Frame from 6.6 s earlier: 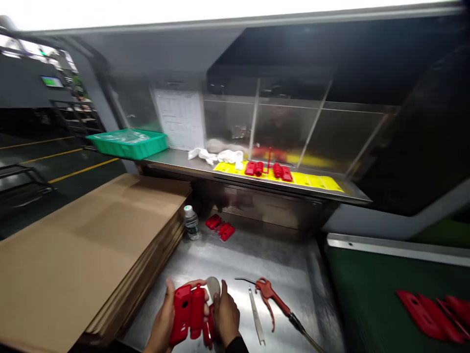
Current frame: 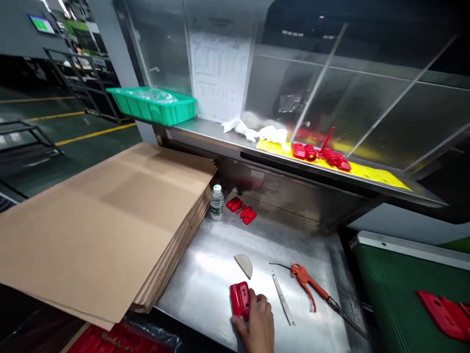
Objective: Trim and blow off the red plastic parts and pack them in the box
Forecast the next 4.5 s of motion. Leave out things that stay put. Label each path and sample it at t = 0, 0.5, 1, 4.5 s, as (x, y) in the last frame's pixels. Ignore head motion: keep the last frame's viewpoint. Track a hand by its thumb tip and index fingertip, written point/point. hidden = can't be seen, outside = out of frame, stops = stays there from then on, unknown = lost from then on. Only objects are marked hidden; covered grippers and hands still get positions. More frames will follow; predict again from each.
red plastic housing: (240, 299) (261, 315) (300, 344) outside
slim metal utility knife: (283, 299) (283, 299) (283, 283) hidden
right hand: (244, 315)/(252, 292) (280, 325)/(277, 283) (293, 292)/(286, 283) unknown

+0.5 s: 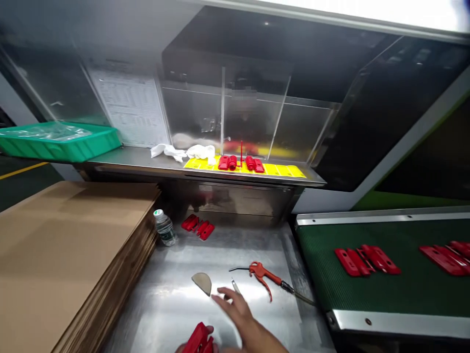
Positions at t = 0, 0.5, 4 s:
red plastic housing: (207, 337) (226, 350) (261, 334)
right hand: (226, 339)/(218, 297) (245, 298)/(240, 291) unknown

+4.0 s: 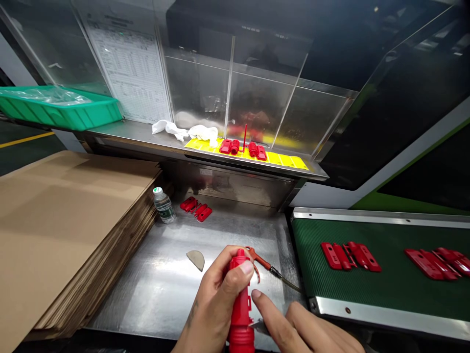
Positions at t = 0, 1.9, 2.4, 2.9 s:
red plastic housing: (241, 304) (242, 309) (246, 302) (188, 312)
left hand: (249, 259)/(254, 268) (256, 263)/(256, 277) (261, 258)/(266, 268) (186, 299)/(177, 278)

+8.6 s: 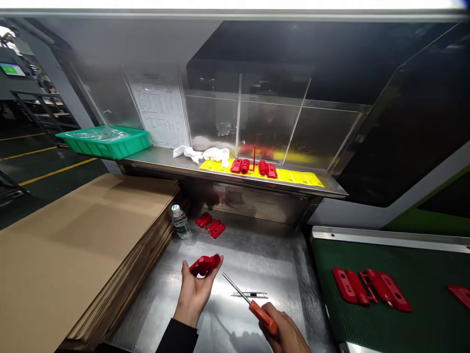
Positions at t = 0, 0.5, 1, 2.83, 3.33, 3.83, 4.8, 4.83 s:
red plastic housing: (205, 266) (204, 276) (171, 345) hidden hidden hidden hidden hidden
red plastic housing: (203, 220) (203, 220) (203, 220) (203, 220) (203, 220) (207, 286) (160, 264) (160, 263)
red plastic housing: (217, 229) (217, 229) (217, 229) hidden (213, 231) (240, 279) (168, 329) (164, 328)
red plastic sprue: (210, 225) (210, 225) (210, 225) (210, 225) (210, 225) (217, 282) (143, 309) (144, 306)
left hand: (186, 261)/(198, 259) (209, 256)/(209, 246) (165, 317)/(176, 309) unknown

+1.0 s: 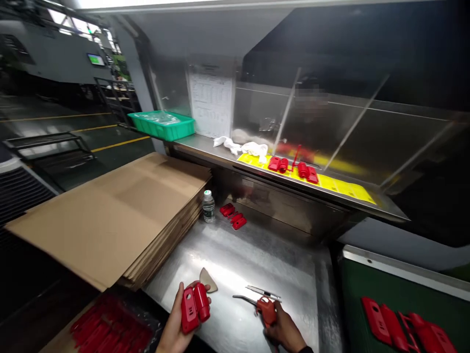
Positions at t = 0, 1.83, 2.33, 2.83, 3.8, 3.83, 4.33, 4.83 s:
red plastic housing: (227, 210) (227, 210) (227, 210) (222, 268) (187, 237) (187, 236) (205, 235) (237, 244)
red plastic housing: (238, 221) hidden (235, 220) (265, 271) (223, 287) (221, 285) (258, 255) (284, 263)
red plastic sprue: (232, 216) (232, 216) (232, 216) (242, 267) (190, 269) (191, 267) (226, 247) (259, 259)

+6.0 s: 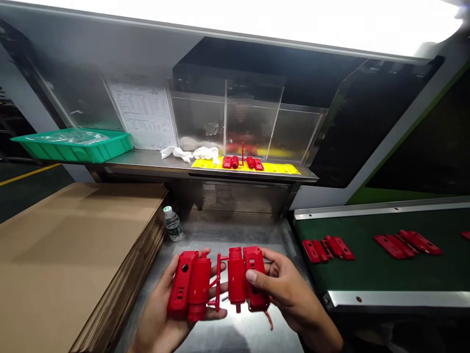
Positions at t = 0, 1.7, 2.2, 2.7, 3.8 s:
slim metal utility knife: (251, 278) (251, 278) (251, 278) (243, 282) (281, 292)
red plastic housing: (189, 286) hidden hidden hidden (222, 334)
red plastic housing: (247, 278) hidden (232, 263) stops

